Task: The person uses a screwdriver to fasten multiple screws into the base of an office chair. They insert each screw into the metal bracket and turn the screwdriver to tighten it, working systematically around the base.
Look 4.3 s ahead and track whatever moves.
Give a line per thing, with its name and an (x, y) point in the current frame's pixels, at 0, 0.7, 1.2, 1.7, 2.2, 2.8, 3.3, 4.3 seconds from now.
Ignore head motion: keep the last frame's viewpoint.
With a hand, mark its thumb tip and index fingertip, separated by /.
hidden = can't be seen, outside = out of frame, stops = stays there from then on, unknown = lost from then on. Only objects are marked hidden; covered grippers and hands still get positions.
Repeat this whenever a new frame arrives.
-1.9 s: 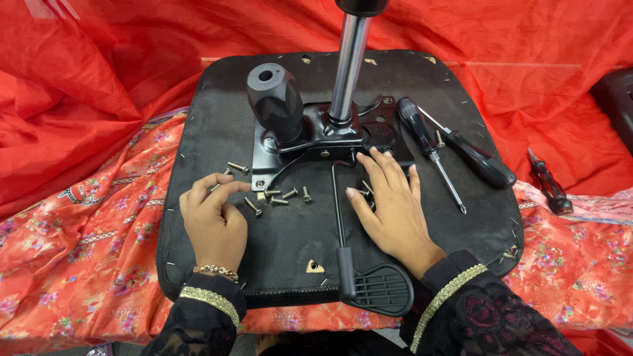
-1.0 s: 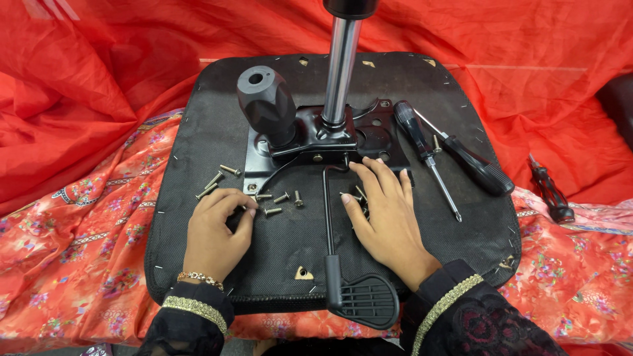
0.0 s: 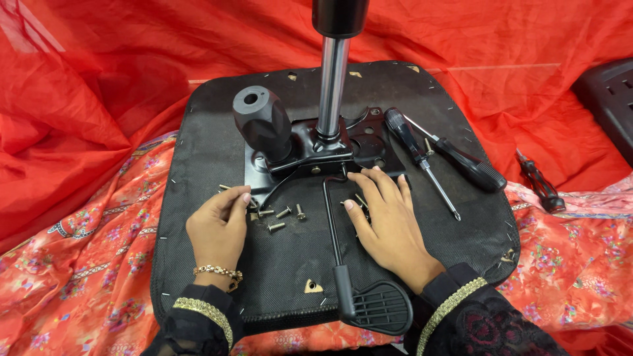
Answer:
matte black-handled flathead screwdriver: (455, 157) (455, 157) (455, 157) (455, 157) (454, 154) (478, 142) hidden hidden
left hand: (246, 195)/(246, 188) (255, 204)/(249, 186) (213, 216)/(224, 200) (253, 227)/(257, 208) (255, 216)/(247, 209) (237, 209)/(236, 199) (241, 212)/(239, 203) (240, 211)/(241, 201)
right hand: (350, 205)/(353, 174) (351, 204)/(353, 178) (380, 188)/(382, 171) (423, 164)/(433, 139) (449, 164)/(444, 139) (467, 152)/(472, 129) (481, 172)/(422, 152) (310, 143)/(294, 151)

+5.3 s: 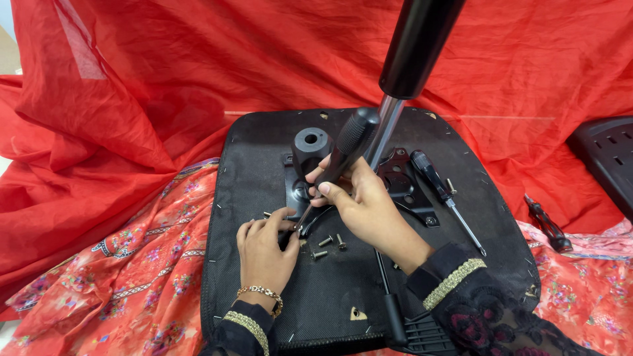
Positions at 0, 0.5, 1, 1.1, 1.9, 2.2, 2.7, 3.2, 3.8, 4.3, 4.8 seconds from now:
matte black-handled flathead screwdriver: (337, 164) (337, 162) (342, 167) (343, 167) (319, 161) (317, 159) (306, 166) (343, 155) (351, 154) (350, 157) (332, 164)
left hand: (295, 233)/(293, 213) (299, 233)/(299, 226) (300, 233)/(300, 225) (301, 233)/(300, 225) (299, 229)/(301, 220) (301, 233)/(302, 222) (297, 233)/(298, 211) (309, 248)/(310, 229) (297, 224)/(298, 221) (297, 225)/(298, 222) (295, 233)/(288, 210)
right hand: (324, 185)/(321, 163) (319, 183)/(325, 163) (311, 184)/(332, 164) (310, 183)/(334, 165) (293, 177)/(309, 140) (306, 179)/(303, 139) (288, 190)/(294, 149) (322, 156)/(334, 145) (331, 166)/(343, 141) (332, 167)/(343, 141) (316, 171)/(324, 147)

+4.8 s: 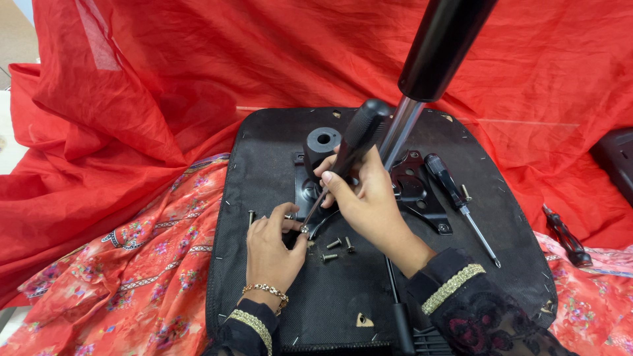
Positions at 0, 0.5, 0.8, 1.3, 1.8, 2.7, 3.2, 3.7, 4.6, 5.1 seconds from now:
matte black-handled flathead screwdriver: (343, 166) (327, 166) (329, 163) (329, 162) (331, 170) (320, 173) (319, 166) (316, 157) (323, 162) (317, 165)
left hand: (301, 234)/(296, 211) (304, 234)/(299, 209) (313, 237)/(308, 225) (309, 230)/(302, 224) (301, 229)/(300, 211) (310, 232)/(300, 225) (316, 238)/(302, 224) (306, 231)/(306, 224) (305, 233)/(310, 226) (315, 234)/(300, 224)
right hand: (326, 173)/(335, 149) (306, 184)/(323, 147) (306, 184)/(322, 143) (314, 175)/(320, 143) (299, 190)/(314, 165) (293, 198)/(311, 175) (304, 185)/(305, 164) (296, 169)/(304, 157) (298, 187)/(314, 167) (306, 184)/(302, 163)

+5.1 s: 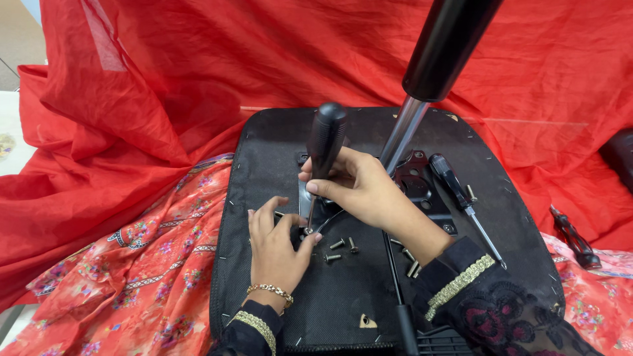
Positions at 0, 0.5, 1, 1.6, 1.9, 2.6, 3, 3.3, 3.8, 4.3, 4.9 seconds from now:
matte black-handled flathead screwdriver: (320, 166) (326, 167) (336, 165) (320, 169) (324, 166) (324, 166) (319, 172) (344, 165) (468, 168) (632, 257) (574, 234)
left hand: (318, 236)/(303, 225) (305, 235)/(309, 225) (313, 235)/(306, 229) (309, 234)/(307, 223) (317, 237)/(308, 227) (307, 237)/(311, 221) (321, 239)/(309, 228) (309, 235)/(312, 226) (318, 234)/(302, 220) (307, 240)/(315, 231) (319, 238)/(307, 233)
right hand: (310, 186)/(305, 164) (302, 191)/(325, 172) (325, 175)/(321, 139) (306, 188)/(314, 159) (302, 188)/(321, 155) (312, 186)/(317, 150) (299, 197)/(320, 146) (324, 177)/(336, 152) (423, 176)/(427, 144) (488, 192)/(492, 195) (485, 197)/(501, 186)

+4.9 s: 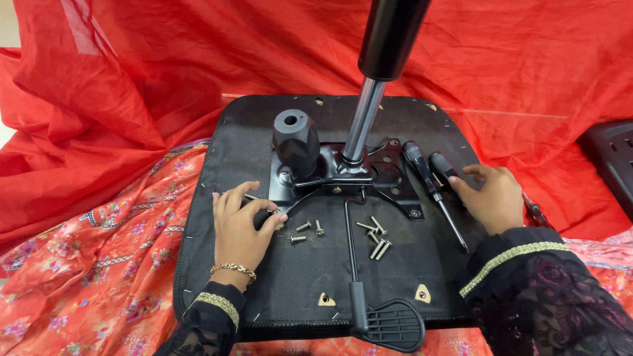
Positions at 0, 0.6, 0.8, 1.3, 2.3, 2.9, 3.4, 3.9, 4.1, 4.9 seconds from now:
matte black-handled flathead screwdriver: (453, 178) (450, 199) stops
glossy black-handled Phillips screwdriver: (432, 190) (418, 173) (421, 181) (395, 173) (306, 164) (293, 159) (274, 148) (282, 148) (275, 144) (272, 145)
left hand: (283, 217)/(272, 212) (275, 218)/(275, 206) (277, 217)/(273, 205) (271, 218)/(269, 195) (273, 216)/(272, 206) (275, 216)/(272, 206) (272, 215)/(271, 207) (274, 213)/(271, 207) (270, 215)/(272, 206) (269, 216)/(275, 204)
right hand: (451, 181)/(467, 171) (415, 190)/(434, 174) (417, 191)/(431, 178) (412, 160)/(397, 156) (302, 171)/(308, 153) (285, 173)/(292, 150) (268, 145)/(271, 121) (272, 149)/(291, 116) (273, 155)/(275, 125) (263, 159)/(268, 126)

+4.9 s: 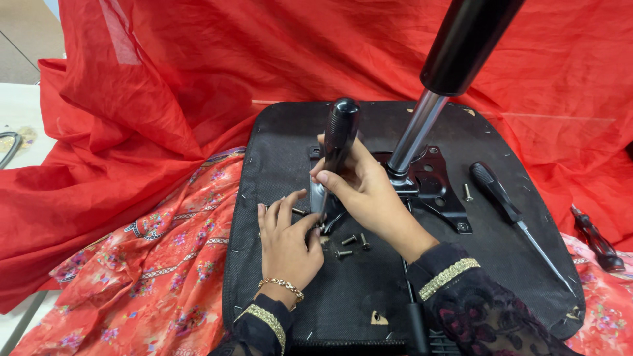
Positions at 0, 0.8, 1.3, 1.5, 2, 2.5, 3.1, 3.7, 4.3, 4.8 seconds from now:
glossy black-handled Phillips screwdriver: (333, 164) (332, 163) (337, 170) (338, 168) (341, 174) (347, 174) (342, 170) (341, 173) (339, 171) (333, 166)
left hand: (317, 231)/(322, 219) (315, 233)/(319, 217) (316, 231)/(320, 221) (316, 234)/(319, 224) (322, 230)/(320, 221) (317, 234)/(321, 221) (318, 231)/(320, 224) (321, 232)/(321, 222) (316, 233)/(320, 220) (336, 180)/(314, 147)
right hand: (320, 177)/(322, 141) (322, 175)/(318, 155) (315, 171)/(325, 170) (324, 173)/(323, 166) (314, 182)/(330, 169) (332, 180)/(340, 166) (331, 180)/(326, 161) (316, 184)/(335, 169) (327, 186)/(336, 165) (316, 186)/(331, 156)

